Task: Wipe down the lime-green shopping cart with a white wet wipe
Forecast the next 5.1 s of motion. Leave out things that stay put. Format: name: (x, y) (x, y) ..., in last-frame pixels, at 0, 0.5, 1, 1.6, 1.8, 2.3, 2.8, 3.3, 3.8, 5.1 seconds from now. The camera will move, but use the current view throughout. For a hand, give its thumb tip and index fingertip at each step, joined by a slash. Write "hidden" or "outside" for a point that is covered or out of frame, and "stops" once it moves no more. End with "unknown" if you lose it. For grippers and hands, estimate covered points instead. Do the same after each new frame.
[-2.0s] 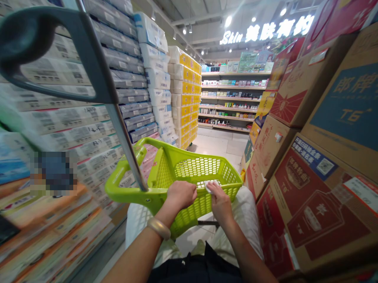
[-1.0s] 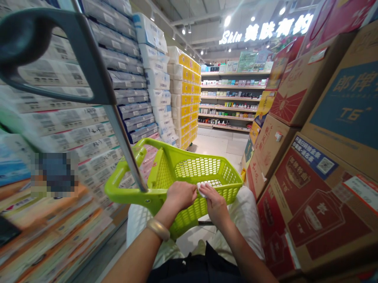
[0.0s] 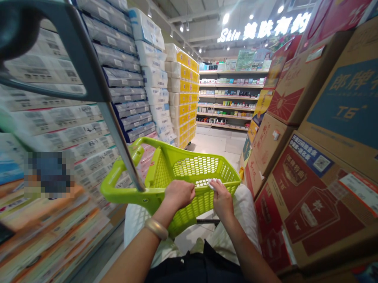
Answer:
white wet wipe: (213, 184) (209, 184) (211, 184) (207, 186) (214, 184) (209, 184) (208, 185) (212, 186) (218, 185) (229, 184)
left hand: (194, 189)/(190, 194) (194, 189)/(190, 193) (192, 188)/(187, 193) (191, 188)/(186, 193) (192, 189)/(187, 193) (200, 189)/(194, 185) (202, 188)/(198, 189) (202, 189)/(198, 191) stops
right hand: (214, 191)/(206, 182) (213, 191)/(204, 184) (215, 191)/(206, 184) (212, 193)/(202, 185) (217, 191)/(207, 183) (213, 192)/(204, 184) (214, 192)/(205, 185) (217, 193)/(209, 185) (222, 192)/(214, 184) (230, 190)/(223, 182)

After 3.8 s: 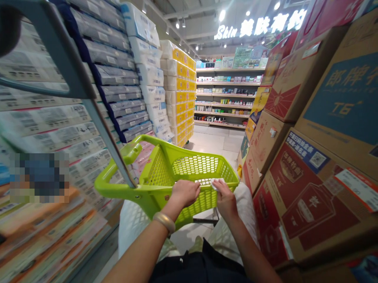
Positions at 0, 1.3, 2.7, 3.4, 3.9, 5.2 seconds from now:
white wet wipe: (216, 184) (227, 182) (231, 182) (215, 185) (219, 185) (210, 187)
right hand: (220, 191)/(212, 183) (228, 188)/(221, 180) (233, 189)/(226, 181) (220, 193)/(212, 186) (224, 193)/(216, 185) (216, 194)/(208, 187)

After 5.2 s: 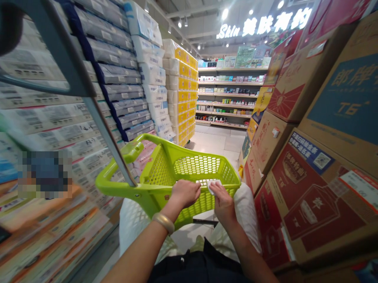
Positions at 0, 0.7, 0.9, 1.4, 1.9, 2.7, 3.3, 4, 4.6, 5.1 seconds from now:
lime-green shopping cart: (177, 173) (177, 174) (177, 173) (177, 173) (177, 173) (179, 169) (187, 165) (191, 167) (194, 167) (191, 167)
white wet wipe: (212, 186) (228, 183) (227, 183) (226, 183) (226, 185) (229, 187) (217, 190) (225, 188) (226, 189) (221, 192)
left hand: (201, 189)/(196, 192) (201, 189)/(195, 192) (201, 188)/(196, 192) (201, 189)/(196, 192) (201, 189)/(195, 192) (196, 183)/(188, 188) (204, 196)/(207, 177) (196, 206)/(194, 191) (198, 208)/(197, 192) (198, 209)/(197, 194)
right hand: (218, 194)/(209, 186) (233, 190)/(226, 182) (231, 191)/(223, 182) (230, 191)/(223, 183) (230, 192)/(222, 183) (233, 191)/(226, 185) (221, 197)/(214, 188) (229, 197)/(220, 189) (231, 198)/(222, 189) (227, 200)/(218, 191)

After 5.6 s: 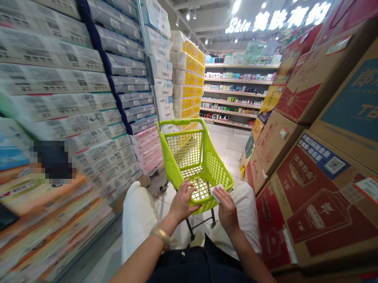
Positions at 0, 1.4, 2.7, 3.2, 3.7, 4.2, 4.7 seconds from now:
white wet wipe: (216, 192) (208, 193) (206, 194) (212, 190) (211, 189) (215, 188) (217, 186)
left hand: (198, 205)/(197, 192) (195, 203)/(195, 194) (195, 204)/(194, 194) (195, 204)/(193, 196) (194, 204)/(191, 198) stops
right hand: (222, 200)/(213, 191) (213, 201)/(203, 194) (212, 203)/(202, 195) (218, 200)/(209, 191) (217, 198)/(207, 190) (219, 196)/(210, 188) (222, 196)/(213, 187)

